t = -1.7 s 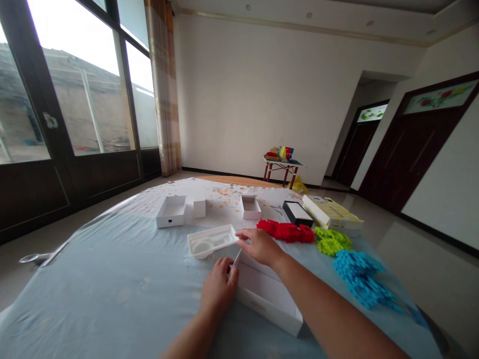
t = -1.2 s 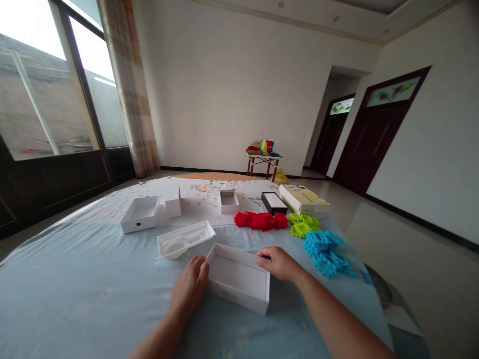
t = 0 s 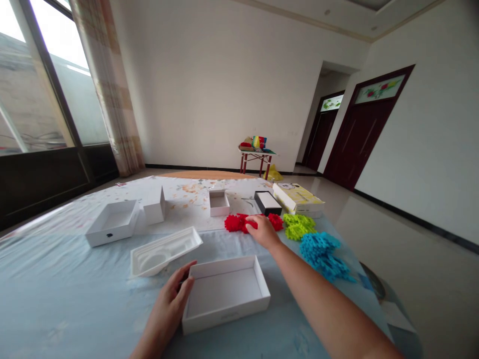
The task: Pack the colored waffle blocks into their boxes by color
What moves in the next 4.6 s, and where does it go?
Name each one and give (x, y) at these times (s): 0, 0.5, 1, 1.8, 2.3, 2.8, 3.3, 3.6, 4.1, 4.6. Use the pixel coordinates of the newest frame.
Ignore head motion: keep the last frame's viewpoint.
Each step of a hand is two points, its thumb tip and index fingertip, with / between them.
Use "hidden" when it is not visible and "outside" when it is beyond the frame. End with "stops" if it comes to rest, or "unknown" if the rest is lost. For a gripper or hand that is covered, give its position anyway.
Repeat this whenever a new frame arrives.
stack of red waffle blocks: (234, 222) (234, 222) (230, 226) (210, 294) (204, 298) stops
right hand: (247, 226)/(245, 220) (232, 236)/(223, 213) (235, 236)/(227, 224) (221, 311)/(194, 279) (217, 319)/(192, 283) (224, 311)/(206, 296) (268, 218)/(264, 210) (280, 227)/(273, 209) (277, 234)/(267, 217) (278, 231)/(273, 222)

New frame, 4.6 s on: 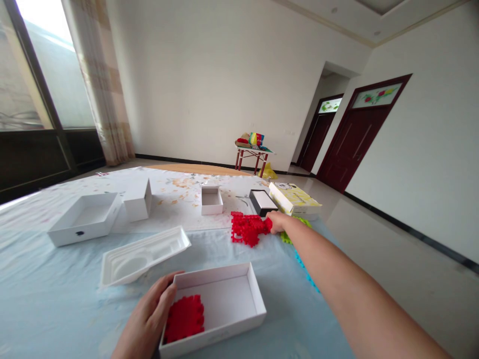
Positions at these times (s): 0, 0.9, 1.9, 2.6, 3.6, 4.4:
stack of red waffle blocks: (267, 225) (260, 274) (263, 259) (215, 310) (217, 316) (217, 316)
right hand: (274, 234)/(268, 224) (268, 293)/(248, 244) (266, 277)/(254, 243) (227, 331)/(201, 291) (245, 267)/(231, 257) (251, 240)/(253, 233)

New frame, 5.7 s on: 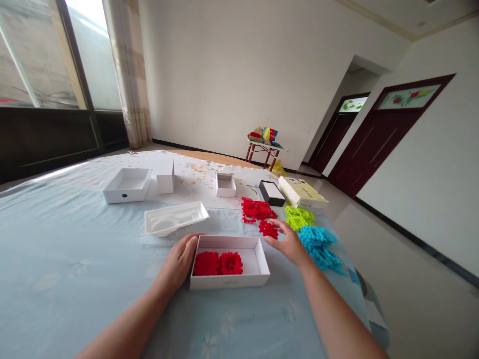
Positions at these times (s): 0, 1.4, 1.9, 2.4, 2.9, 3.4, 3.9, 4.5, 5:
red waffle block: (269, 229) (230, 262) stops
bunch of red waffle blocks: (255, 209) (255, 209) (255, 209) (255, 209) (246, 210) (246, 207) (250, 201) (244, 205) (243, 201)
right hand: (266, 239)/(268, 221) (216, 259)/(215, 243) (244, 216)/(242, 212) (241, 200)/(245, 194) (239, 207)/(241, 204) (249, 226)/(249, 210) (256, 207)/(253, 195) (254, 219)/(245, 204) (248, 211)/(244, 201)

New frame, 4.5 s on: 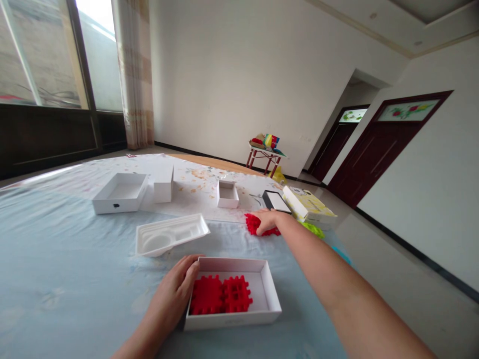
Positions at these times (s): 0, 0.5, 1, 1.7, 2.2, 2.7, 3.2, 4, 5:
bunch of red waffle blocks: (253, 223) (252, 218) (251, 222) (269, 228) (295, 269) (299, 274) (319, 277) (331, 277) (324, 286)
right hand: (260, 235)/(249, 217) (253, 225)/(248, 214) (255, 235)/(247, 215) (265, 226)/(265, 221) (273, 261)/(271, 241) (269, 270)/(268, 245) (278, 264)/(281, 241) (292, 269)/(289, 246) (287, 284)/(284, 249)

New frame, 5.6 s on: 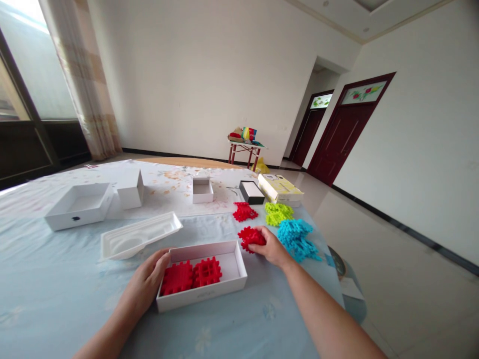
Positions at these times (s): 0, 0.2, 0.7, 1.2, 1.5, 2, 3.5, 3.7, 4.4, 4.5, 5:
bunch of red waffle blocks: (251, 238) (252, 238) (257, 237) (254, 243) (253, 240) (257, 245) (260, 259) (260, 265) stops
right hand: (249, 247)/(251, 232) (250, 247)/(253, 232) (257, 248)/(258, 235) (254, 256)/(248, 226) (250, 251)/(242, 230) (252, 250)/(251, 241) (256, 272)/(252, 249) (259, 291)/(255, 254) (268, 280)/(259, 236) (269, 285)/(255, 242) (277, 286)/(265, 239)

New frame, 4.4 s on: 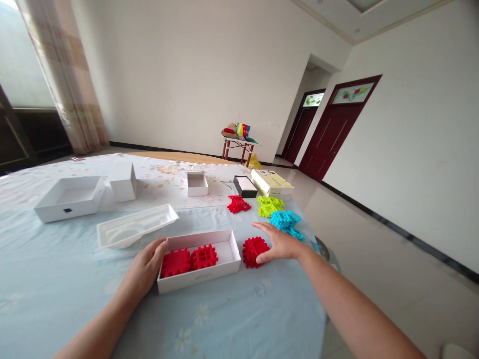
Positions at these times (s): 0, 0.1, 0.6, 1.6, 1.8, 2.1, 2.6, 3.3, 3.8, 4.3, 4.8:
bunch of red waffle blocks: (255, 251) (255, 251) (255, 251) (255, 251) (255, 251) (253, 253) (250, 256) (231, 231) (220, 237) (216, 242) (219, 244)
red waffle block: hidden hidden hidden (269, 238) (257, 245) hidden hidden hidden hidden hidden hidden
left hand: (169, 243)/(175, 239) (169, 243)/(175, 240) (169, 243)/(175, 240) (169, 243)/(176, 240) (169, 243)/(175, 239) (169, 244)/(175, 239) (168, 243)/(176, 239) (182, 248)/(187, 236) (212, 278)/(218, 276) (210, 278)/(212, 282) (211, 276)/(212, 280)
right hand: (260, 263)/(252, 225) (260, 268)/(248, 231) (268, 268)/(257, 228) (273, 253)/(264, 230) (263, 263)/(253, 236) (259, 272)/(247, 232) (256, 271)/(243, 242) (227, 246)/(231, 219) (217, 252)/(224, 230) (214, 256)/(221, 230) (219, 255)/(226, 242)

